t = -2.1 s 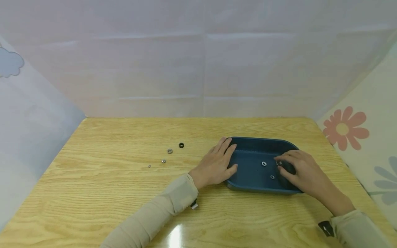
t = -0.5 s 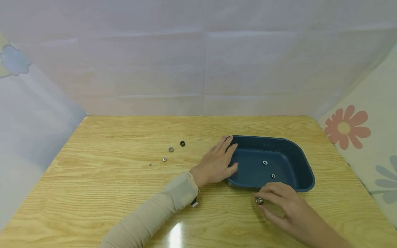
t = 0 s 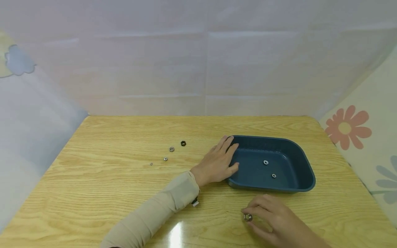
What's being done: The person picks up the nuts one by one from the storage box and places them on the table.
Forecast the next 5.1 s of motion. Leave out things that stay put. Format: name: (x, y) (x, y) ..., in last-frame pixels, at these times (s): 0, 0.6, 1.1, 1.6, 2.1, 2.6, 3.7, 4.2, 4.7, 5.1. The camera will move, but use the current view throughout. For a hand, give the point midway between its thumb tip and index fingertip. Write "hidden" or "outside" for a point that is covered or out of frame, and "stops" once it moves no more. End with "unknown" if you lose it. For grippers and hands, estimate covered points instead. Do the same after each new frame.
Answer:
large silver nut: (247, 217) (236, 236) (234, 244) stops
right hand: (247, 222) (235, 238) outside outside outside (239, 235) (252, 206) (255, 195) (259, 188) (260, 182)

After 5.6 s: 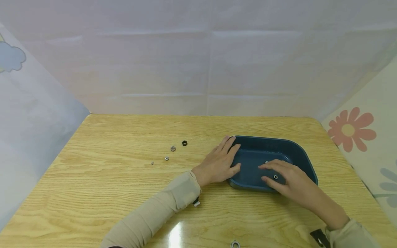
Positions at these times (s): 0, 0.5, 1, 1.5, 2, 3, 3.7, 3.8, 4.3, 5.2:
medium silver nut: (267, 163) (267, 163) (267, 163) (267, 163) (267, 163) (269, 165) (270, 163) (270, 163) (270, 162) (275, 174)
right hand: (265, 176) (267, 171) (269, 168) (270, 166) (270, 165) (271, 166) (273, 165) (273, 165) (273, 165) (279, 177)

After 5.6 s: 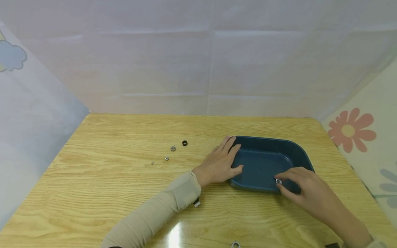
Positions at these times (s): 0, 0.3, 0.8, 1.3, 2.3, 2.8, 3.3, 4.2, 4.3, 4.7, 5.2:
medium silver nut: (279, 181) (279, 190) (278, 201) (275, 215) (266, 236) stops
right hand: (281, 186) (278, 192) (276, 204) (273, 220) (265, 239) (266, 242) (266, 242) (266, 240) (266, 239) (269, 229) (274, 213)

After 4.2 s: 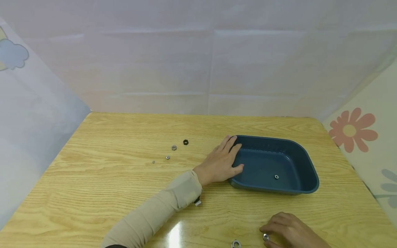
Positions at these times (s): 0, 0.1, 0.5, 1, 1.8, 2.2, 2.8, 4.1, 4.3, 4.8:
right hand: (266, 239) (266, 238) (269, 229) (275, 213) (281, 196) (280, 189) (286, 183) (281, 178) stops

